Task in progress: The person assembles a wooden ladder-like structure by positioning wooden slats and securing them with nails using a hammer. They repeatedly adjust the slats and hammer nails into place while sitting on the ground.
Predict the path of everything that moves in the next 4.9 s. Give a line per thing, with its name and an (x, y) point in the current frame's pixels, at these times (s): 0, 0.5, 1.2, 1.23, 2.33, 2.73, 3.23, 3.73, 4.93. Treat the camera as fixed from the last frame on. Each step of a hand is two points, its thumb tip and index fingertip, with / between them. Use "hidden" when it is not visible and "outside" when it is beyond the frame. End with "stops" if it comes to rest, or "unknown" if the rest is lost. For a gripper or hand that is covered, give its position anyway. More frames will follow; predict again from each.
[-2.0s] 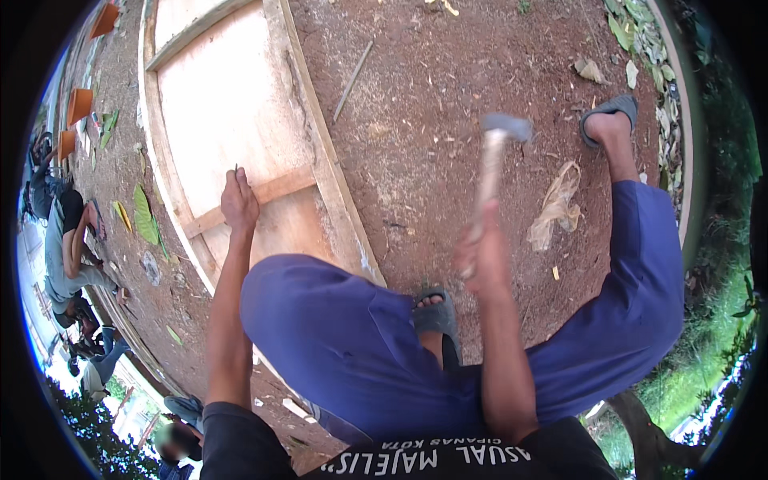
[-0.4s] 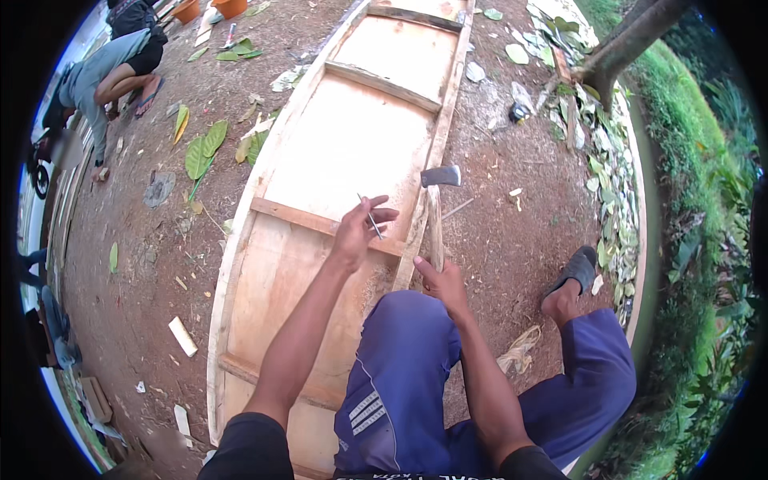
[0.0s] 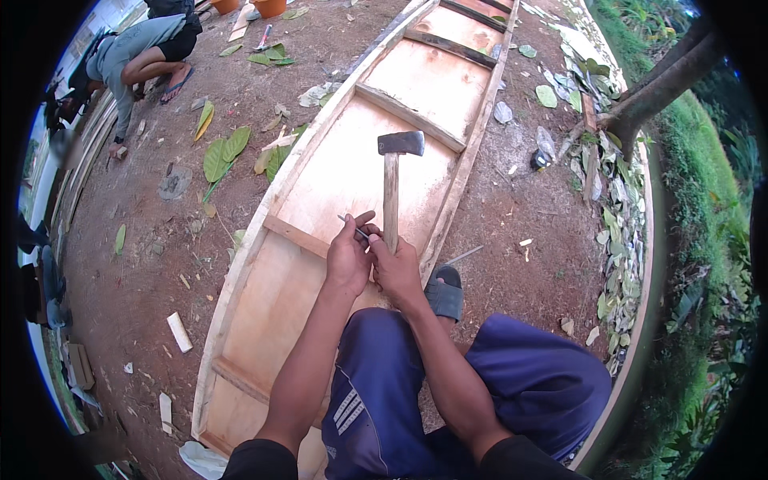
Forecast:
wooden-handled hatchet: (391, 192) (376, 209) (303, 273) (311, 269) (224, 183) (222, 178) (185, 160) (172, 124) (226, 190)
long steel nail: (355, 228) (287, 233) (222, 238) (227, 233) (269, 216) (267, 217) (264, 218) (253, 213) (253, 213)
left hand: (345, 219)/(369, 215) (382, 277)/(382, 271) (234, 239)/(237, 242) (238, 237)/(241, 239) (275, 218)/(280, 223) (274, 217)/(276, 224) (267, 223)/(270, 225) (196, 198)/(200, 208) (205, 223)/(211, 232)
right hand: (372, 235)/(370, 250) (379, 246)/(386, 267) (331, 265)/(354, 268) (334, 260)/(355, 263) (226, 174)/(239, 168) (224, 169)/(235, 165) (189, 157)/(201, 155) (173, 139)/(190, 139) (221, 187)/(240, 182)

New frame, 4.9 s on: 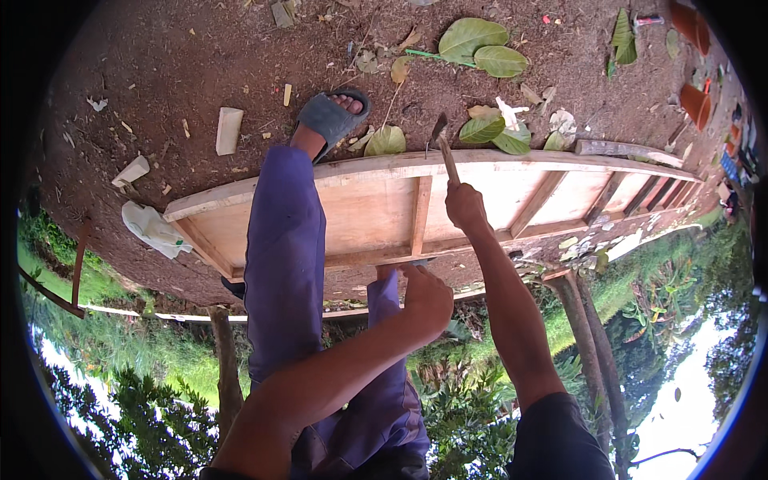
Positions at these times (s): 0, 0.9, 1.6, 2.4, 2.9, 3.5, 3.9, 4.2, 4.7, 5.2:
wooden-handled hatchet: (448, 156) (499, 107) (474, 134) (417, 134) (406, 137) stops
left hand: (433, 299)/(427, 295) (427, 303)/(421, 288) (423, 297)/(417, 285) (399, 125)/(398, 111) (384, 129)/(385, 123) (357, 155)/(322, 154) (310, 186)/(324, 189) (311, 188)/(327, 186) (315, 186)/(330, 182) (310, 190)/(321, 181)
right hand: (451, 164)/(462, 182) (483, 165)/(485, 172) (475, 162)/(469, 178) (438, 137)/(454, 134) (428, 139)/(444, 133) (435, 135)/(435, 131) (433, 132)/(436, 135) (438, 134)/(442, 138) (440, 140)/(442, 137) (434, 135)/(438, 132)

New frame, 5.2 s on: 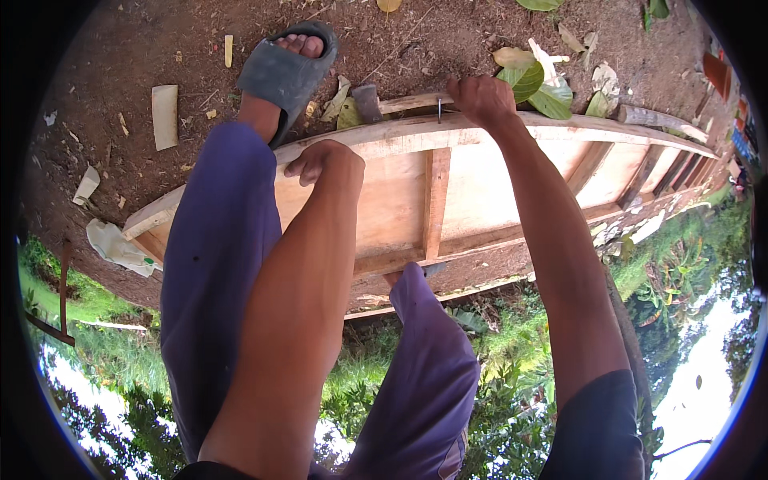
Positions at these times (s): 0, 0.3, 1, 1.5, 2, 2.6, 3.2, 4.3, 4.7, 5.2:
wooden-handled hatchet: (406, 103) (420, 96) (480, 38) (494, 65) (484, 64) outside hidden (493, 111) (474, 147) (478, 144)
left hand: (286, 182)/(303, 170) (348, 178)/(337, 200) (505, 288)/(467, 282) (510, 287)/(472, 273) (497, 299)/(471, 280) (469, 314)/(454, 296) (461, 313)/(445, 299) (469, 306)/(453, 291) (474, 307)/(457, 292) (466, 316)/(451, 296)
right hand: (453, 96)/(457, 94) (455, 71)/(483, 86) (505, 89)/(521, 100) (520, 102)/(531, 123) (511, 91)/(528, 116) outside/(572, 34) (625, 13)/(604, 45) (500, 150)/(512, 172) (500, 167)/(507, 183) (488, 172)/(499, 186)

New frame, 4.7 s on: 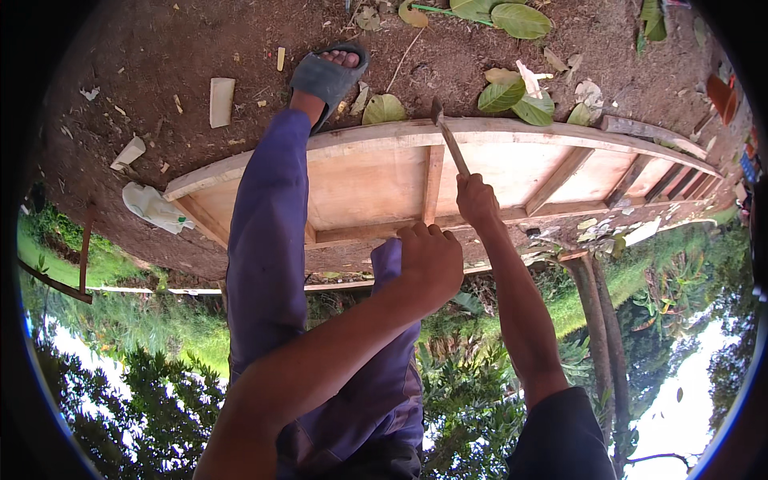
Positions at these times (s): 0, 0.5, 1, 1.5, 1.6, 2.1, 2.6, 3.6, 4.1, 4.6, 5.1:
wooden-handled hatchet: (451, 144) (456, 140) (453, 140) (440, 157) (444, 170) (543, 389) (523, 446) (363, 435) (347, 377) (351, 388) (343, 358)
left hand: (445, 255)/(434, 244) (441, 262)/(431, 248) (442, 260)/(436, 241) (433, 254)/(419, 242) (437, 250)/(419, 230) (542, 393)/(536, 392) (524, 446)/(518, 446) (379, 451)/(377, 431) (339, 383)/(345, 369) (340, 392)/(359, 384) (337, 366)/(341, 352)
right hand: (468, 159)/(476, 169) (461, 161)/(472, 171) (461, 169)/(472, 182) (440, 197)/(444, 210) (438, 211)/(437, 221) (499, 348)/(494, 319) (538, 402)/(543, 387) (383, 452)/(379, 441) (433, 389)/(448, 379) (447, 376)/(456, 365) (443, 395)/(450, 384)

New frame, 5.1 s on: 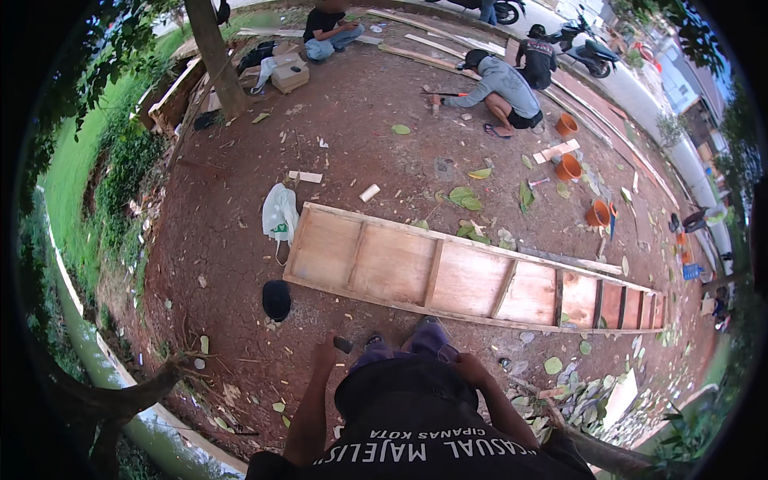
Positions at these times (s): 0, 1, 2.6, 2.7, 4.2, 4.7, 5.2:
wooden-handled hatchet: (336, 346) (379, 369) (521, 209) (515, 205) (571, 259) (579, 282) (545, 333)
red-handled claw hammer: (539, 182) (539, 182) (539, 182) (539, 182) (576, 349) (562, 359) (547, 370)
left hand: (332, 336)/(331, 351) (393, 356)/(388, 375) (523, 200)/(515, 213) (517, 198)/(510, 211) (572, 254)/(572, 257) (578, 263)/(578, 271) (537, 335)/(537, 329)
right hand: (449, 365)/(455, 366) (468, 409)/(471, 414) (548, 278)/(548, 287) (544, 269)/(545, 275) (572, 354)/(569, 359) (547, 382)/(547, 387) (538, 371)/(536, 378)

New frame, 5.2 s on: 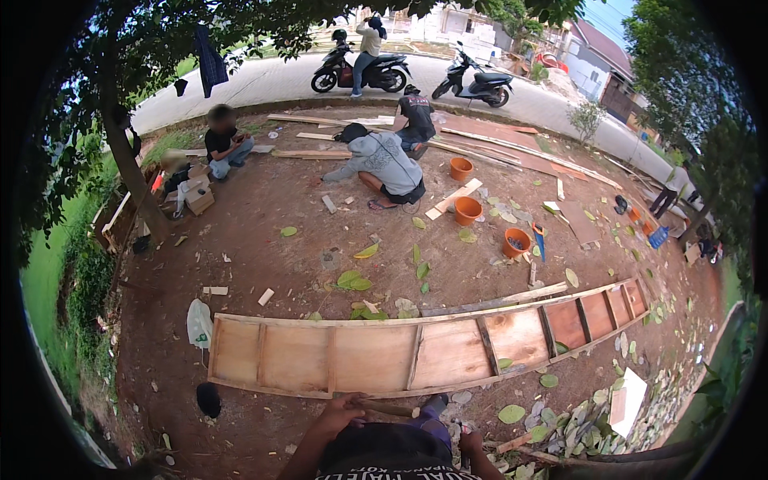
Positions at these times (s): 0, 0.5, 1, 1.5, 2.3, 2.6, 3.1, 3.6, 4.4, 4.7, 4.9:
wooden-handled hatchet: (374, 406) (309, 388) (320, 384) (325, 396) (331, 385) (329, 393) (336, 386) (334, 391) (339, 395) (356, 397) (357, 396)
red-handled claw hammer: (466, 432) (446, 432) (429, 418) (381, 422) (365, 459) (383, 449) (444, 459) (394, 447) (400, 425) stops
left hand: (359, 409)/(365, 402) (338, 408)/(328, 404) (343, 387)/(331, 400) (352, 388)/(333, 400) (343, 376)/(332, 387) (347, 389)/(338, 394) (352, 384)/(342, 389) (353, 386)/(344, 391) (386, 411)/(382, 407) (397, 414)/(396, 413) (397, 414)/(397, 412)
right hand: (456, 435)/(458, 442) (444, 432)/(446, 441) (436, 416)/(437, 423) (412, 416)/(413, 420) (424, 463)/(426, 456) (412, 451)/(418, 442) (475, 476)/(464, 461) (434, 448)/(436, 443) (440, 407)/(432, 419) (438, 400)/(434, 410) (436, 401)/(433, 412)

